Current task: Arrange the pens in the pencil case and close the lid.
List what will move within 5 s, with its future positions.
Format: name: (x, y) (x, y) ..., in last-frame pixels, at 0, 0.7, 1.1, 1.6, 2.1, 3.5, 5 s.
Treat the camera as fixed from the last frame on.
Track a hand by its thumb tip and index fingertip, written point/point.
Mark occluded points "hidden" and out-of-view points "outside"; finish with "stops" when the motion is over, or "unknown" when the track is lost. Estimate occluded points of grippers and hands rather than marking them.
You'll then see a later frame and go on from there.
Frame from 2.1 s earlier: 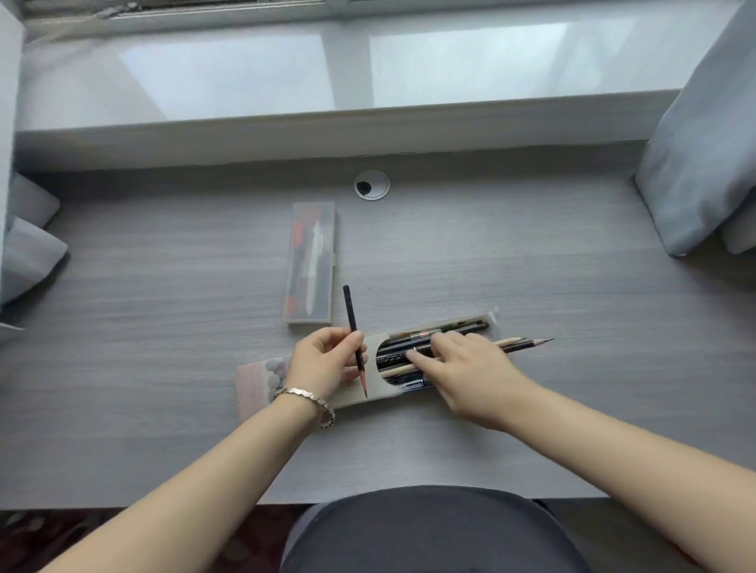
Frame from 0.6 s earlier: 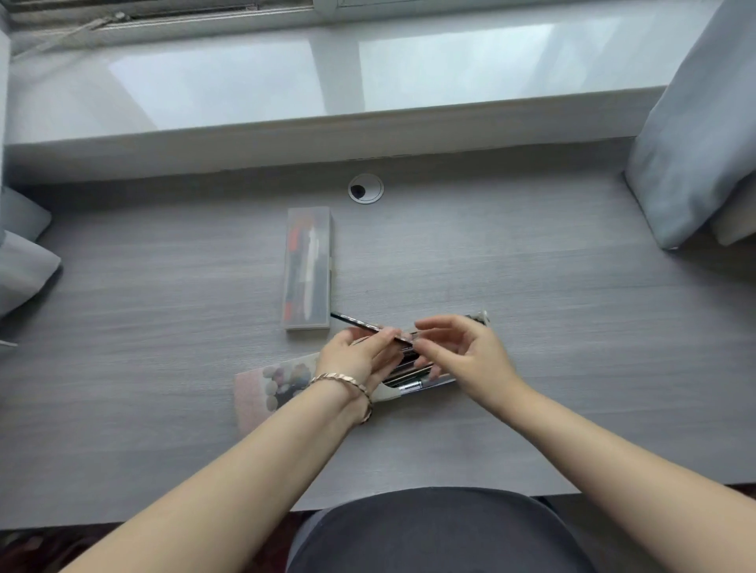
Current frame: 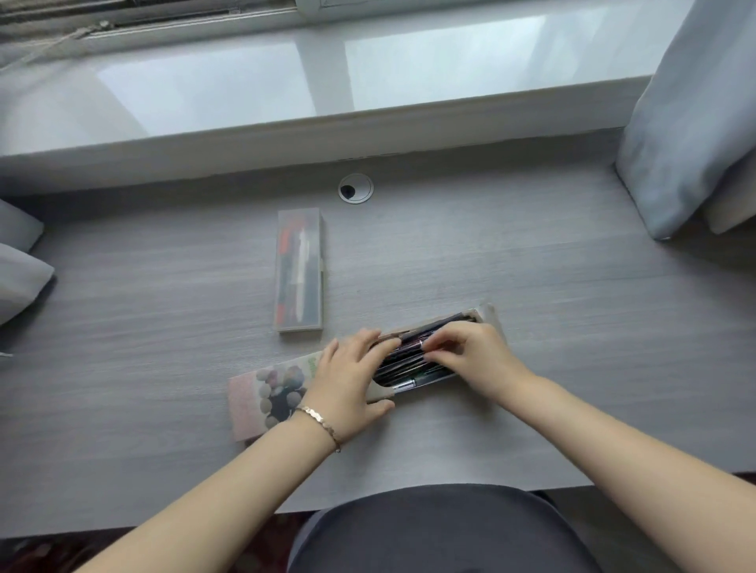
black pencil with red tip: (413, 340) (405, 327) (405, 327) (405, 327) (405, 327) (405, 327) (402, 339)
bunch of black and wooden pencils: (411, 364) (422, 359) (418, 354) (418, 356) (414, 359) (397, 345) (391, 367)
left hand: (392, 402)/(400, 335) (391, 382)/(389, 365) (384, 368)/(383, 373) (383, 369)/(384, 369) (383, 368)/(383, 367) (388, 382)/(383, 363) (384, 407)/(373, 332)
right hand: (426, 354)/(423, 346) (459, 353)/(452, 351) (451, 357)/(440, 357) (442, 360)/(437, 356) (414, 373)/(428, 357) (391, 350)/(388, 345) (394, 378)/(394, 363)

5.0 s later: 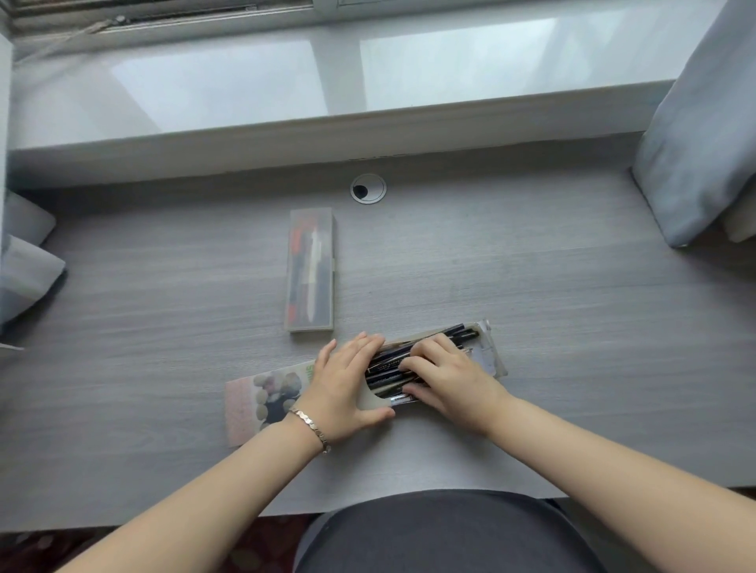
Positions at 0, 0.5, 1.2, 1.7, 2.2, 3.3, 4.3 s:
pebble-print pencil case: (360, 384) (365, 382) (363, 385) (361, 384) (360, 380) (387, 366) (383, 342)
left hand: (396, 411)/(385, 335) (385, 414)/(360, 325) (389, 419)/(352, 353) (390, 409)/(355, 326) (338, 426)/(298, 352) (374, 375)/(383, 324) (372, 328)/(392, 309)
right hand: (405, 381)/(406, 367) (459, 339)/(457, 321) (418, 379)/(454, 343) (393, 396)/(402, 352) (490, 314)/(492, 286) (440, 369)/(445, 375) (433, 355)/(421, 319)

